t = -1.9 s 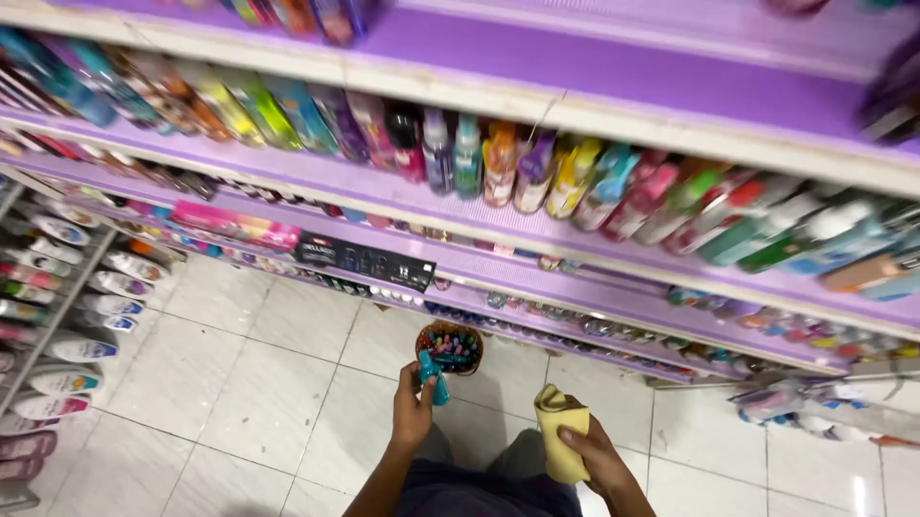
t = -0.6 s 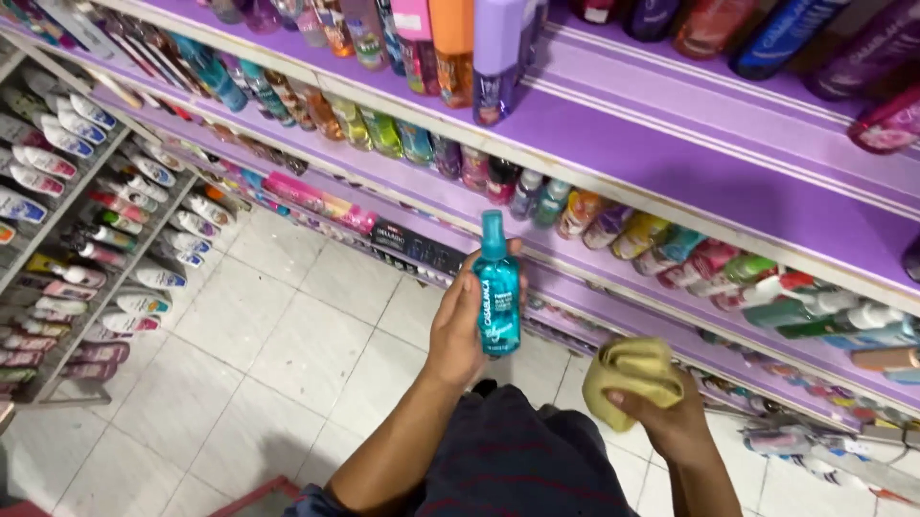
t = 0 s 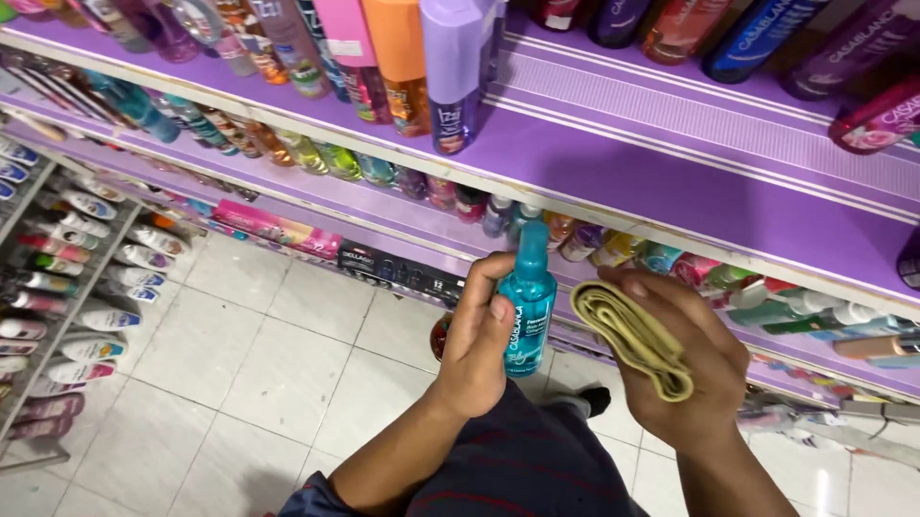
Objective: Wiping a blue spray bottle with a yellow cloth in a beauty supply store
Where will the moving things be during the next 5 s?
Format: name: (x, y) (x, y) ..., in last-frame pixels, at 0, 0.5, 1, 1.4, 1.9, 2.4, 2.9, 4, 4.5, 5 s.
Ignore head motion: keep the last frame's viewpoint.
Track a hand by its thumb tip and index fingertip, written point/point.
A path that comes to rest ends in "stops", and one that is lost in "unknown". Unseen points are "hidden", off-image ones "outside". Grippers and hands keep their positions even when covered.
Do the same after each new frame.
teal blue spray bottle: (526, 309) (533, 298) (518, 311) (543, 330) (553, 319) (569, 324) (586, 353) (572, 321) (573, 319) (560, 310)
folded yellow cloth: (632, 337) (578, 362) (555, 419) (612, 359) (593, 379) (589, 435) (642, 383) (595, 461) (598, 376) (569, 423)
left hand: (504, 300)/(530, 260) (517, 291)/(540, 265) (491, 302)/(521, 273) (517, 308)/(550, 284) (529, 297)/(561, 280) (541, 306)/(573, 279) (566, 323)/(592, 310) (574, 319)/(574, 283) (551, 304)/(593, 296) (532, 292)/(575, 275)
right hand: (601, 326)/(626, 282) (540, 370)/(553, 328) (528, 426)/(531, 384) (592, 347)/(605, 317) (561, 376)/(575, 345) (554, 433)/(567, 398) (620, 368)/(647, 342) (560, 459)/(573, 425) (575, 372)/(591, 346) (550, 430)/(547, 395)

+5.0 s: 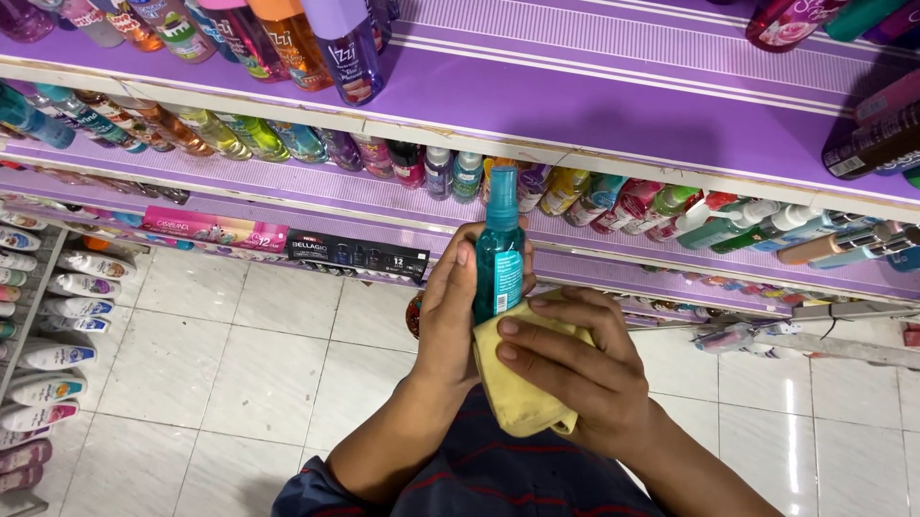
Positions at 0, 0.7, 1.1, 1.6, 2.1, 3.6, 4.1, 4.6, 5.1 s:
teal blue spray bottle: (499, 264) (516, 290) (538, 250) (634, 98) (667, 7) (650, 15) (663, 27) (655, 27) (675, 44)
folded yellow cloth: (523, 373) (594, 360) (550, 346) (679, 245) (786, 22) (773, 52) (708, 92) (680, 158) (765, 56)
left hand: (466, 249)/(511, 227) (482, 272)/(518, 254) (502, 238)/(535, 227) (595, 50)/(655, 38) (668, 46)/outside outside (635, 7)/(698, 11) (616, 2)/(681, 2) (643, 33)/(694, 14)
right hand: (507, 383)/(498, 350) (555, 356)/(572, 329) (518, 356)/(527, 325) (655, 260)/(640, 210) (772, 38)/outside (732, 60)/outside (695, 82)/(692, 40) (659, 149)/(648, 148) (735, 50)/outside

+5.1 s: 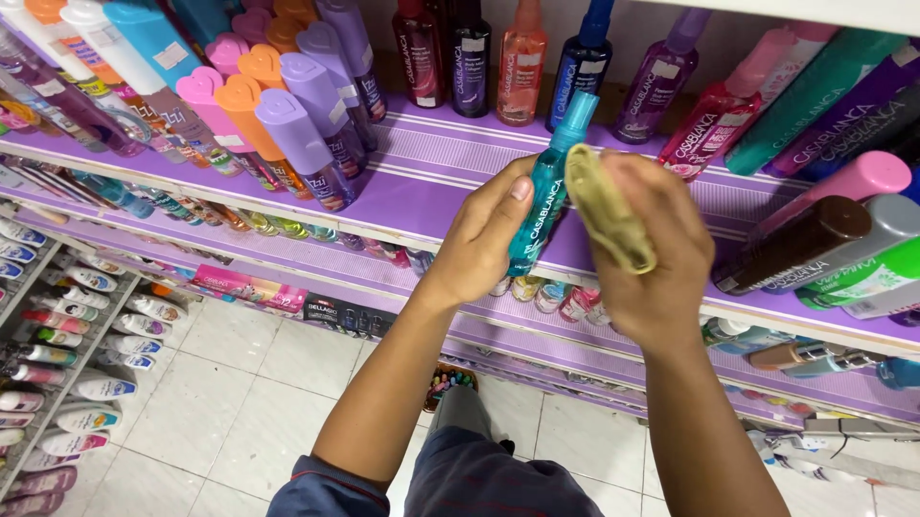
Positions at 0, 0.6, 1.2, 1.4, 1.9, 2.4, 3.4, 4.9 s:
teal blue spray bottle: (546, 194) (523, 180) (513, 179) (534, 195) (529, 192) (501, 183) (467, 152) (523, 179)
folded yellow cloth: (608, 210) (549, 268) (586, 245) (616, 216) (560, 254) (552, 275) (545, 244) (552, 240)
left hand: (517, 187)/(562, 172) (493, 172)/(543, 163) (488, 159)/(533, 160) (512, 175)/(555, 178) (470, 192)/(553, 192) (473, 161)/(521, 177) (468, 166)/(472, 124) (492, 174)/(532, 150)
right hand: (590, 201)/(615, 163) (531, 299)/(521, 246) (561, 263)/(560, 219) (587, 224)/(609, 172) (553, 278)/(540, 225) (544, 308)/(518, 275) (556, 264)/(530, 210) (561, 238)/(537, 205)

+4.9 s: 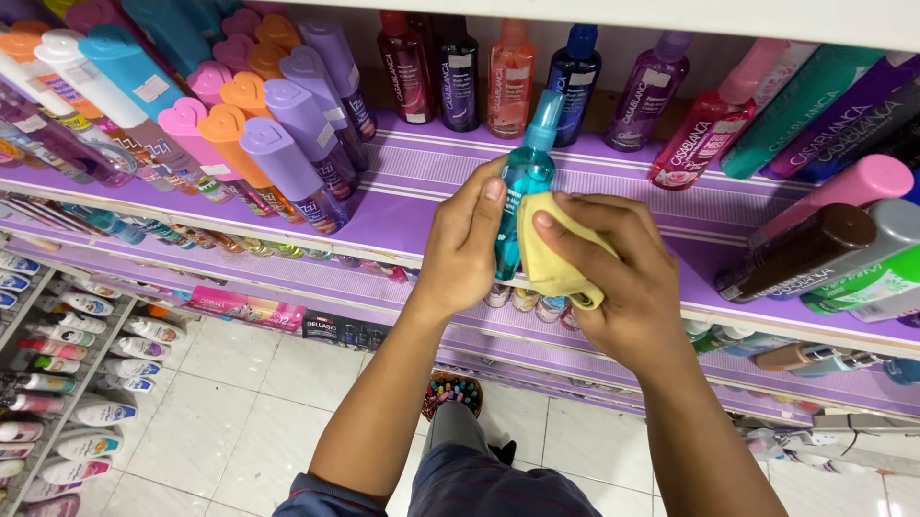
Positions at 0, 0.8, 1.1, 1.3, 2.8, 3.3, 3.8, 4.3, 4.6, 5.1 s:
teal blue spray bottle: (523, 190) (513, 186) (495, 178) (491, 167) (506, 147) (504, 153) (506, 147) (476, 144) (475, 145) (493, 150)
folded yellow cloth: (555, 251) (538, 293) (540, 285) (542, 278) (531, 225) (552, 210) (527, 234) (533, 236) (541, 232) (531, 239)
left hand: (492, 186)/(532, 160) (484, 184)/(510, 154) (514, 207)/(499, 152) (506, 194)/(485, 154) (488, 157)/(519, 114) (475, 151)/(510, 115) (480, 146)/(508, 113) (457, 138)/(469, 111) (446, 137)/(469, 115) (450, 146)/(485, 116)
right hand: (564, 249)/(539, 217) (534, 320)/(513, 281) (536, 316)/(511, 254) (551, 313)/(515, 244) (535, 223)/(503, 201) (557, 220)/(526, 178) (540, 228)/(500, 204) (527, 242)/(503, 219) (531, 232)/(508, 220) (522, 248)/(501, 216)

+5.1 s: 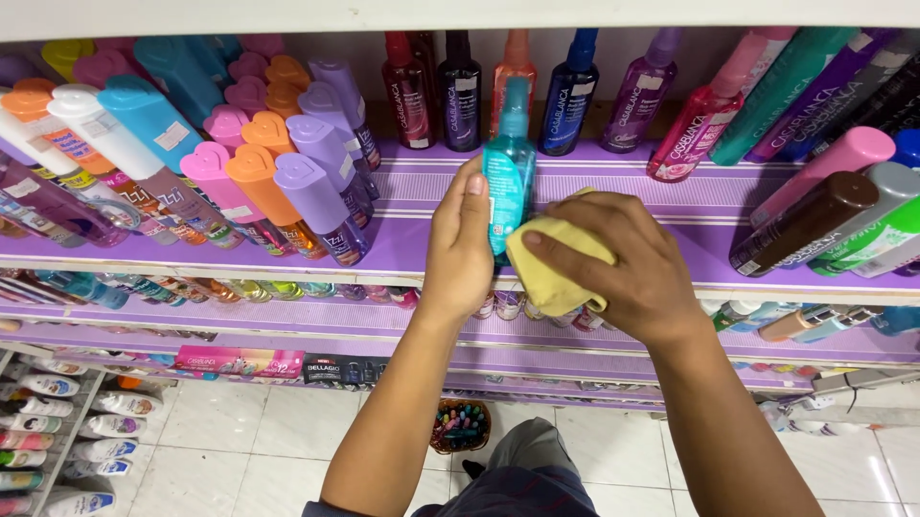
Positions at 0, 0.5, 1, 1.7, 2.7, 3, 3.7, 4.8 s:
teal blue spray bottle: (507, 181) (530, 201) (532, 203) (533, 206) (528, 200) (523, 190) (528, 192) (526, 199)
folded yellow cloth: (556, 263) (582, 239) (587, 236) (586, 240) (577, 244) (561, 275) (609, 229) (576, 274)
left hand: (467, 181)/(495, 150) (498, 194)/(533, 166) (495, 193)/(532, 170) (500, 197)/(535, 174) (494, 196)/(534, 177) (487, 188)/(525, 169) (547, 215)/(517, 174) (505, 211)/(549, 179)
right hand: (547, 272)/(526, 243) (587, 223)/(563, 195) (577, 252)/(560, 204) (586, 222)/(573, 192) (573, 253)/(562, 209) (553, 275)/(530, 258) (593, 217)/(600, 181) (572, 313)/(536, 260)

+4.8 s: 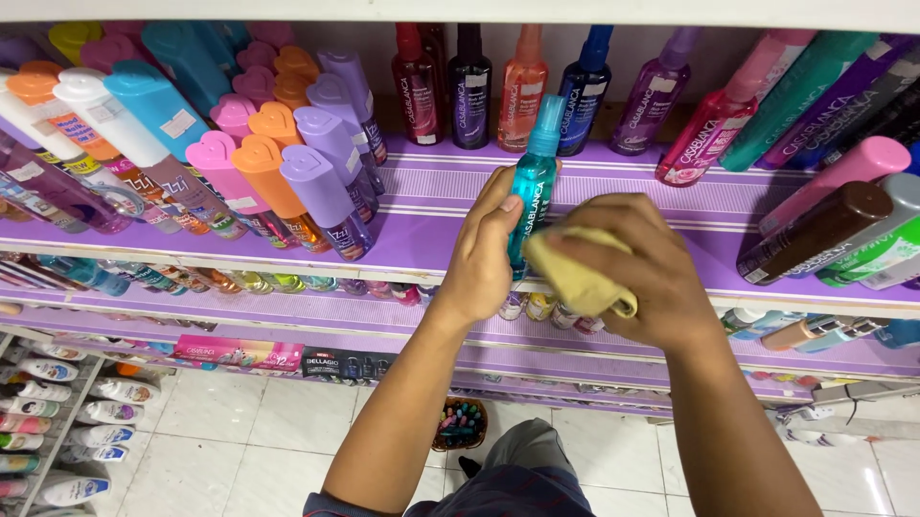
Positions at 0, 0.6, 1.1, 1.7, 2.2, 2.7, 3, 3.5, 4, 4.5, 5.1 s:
teal blue spray bottle: (533, 192) (547, 194) (542, 196) (554, 192) (533, 181) (555, 201) (558, 210) (560, 218) (535, 192) (536, 199) (533, 190)
folded yellow cloth: (581, 270) (576, 259) (567, 296) (611, 231) (571, 273) (626, 220) (618, 249) (644, 215) (582, 270) (610, 262) (575, 281)
left hand: (512, 204)/(557, 173) (521, 205)/(567, 196) (511, 198)/(548, 160) (543, 202)/(564, 175) (523, 192)/(541, 162) (534, 203)/(566, 181) (536, 208)/(574, 199) (524, 207)/(569, 208) (507, 194)/(548, 188) (503, 198)/(534, 194) (506, 198)/(535, 195)
right hand: (575, 309)/(541, 255) (555, 283)/(545, 239) (569, 315)/(529, 287) (598, 230)/(605, 188) (572, 304)/(543, 260) (608, 210)/(641, 161) (574, 253)/(587, 217) (625, 202)/(621, 174) (571, 269)/(553, 245) (577, 315)/(566, 252) (567, 277)/(542, 266)

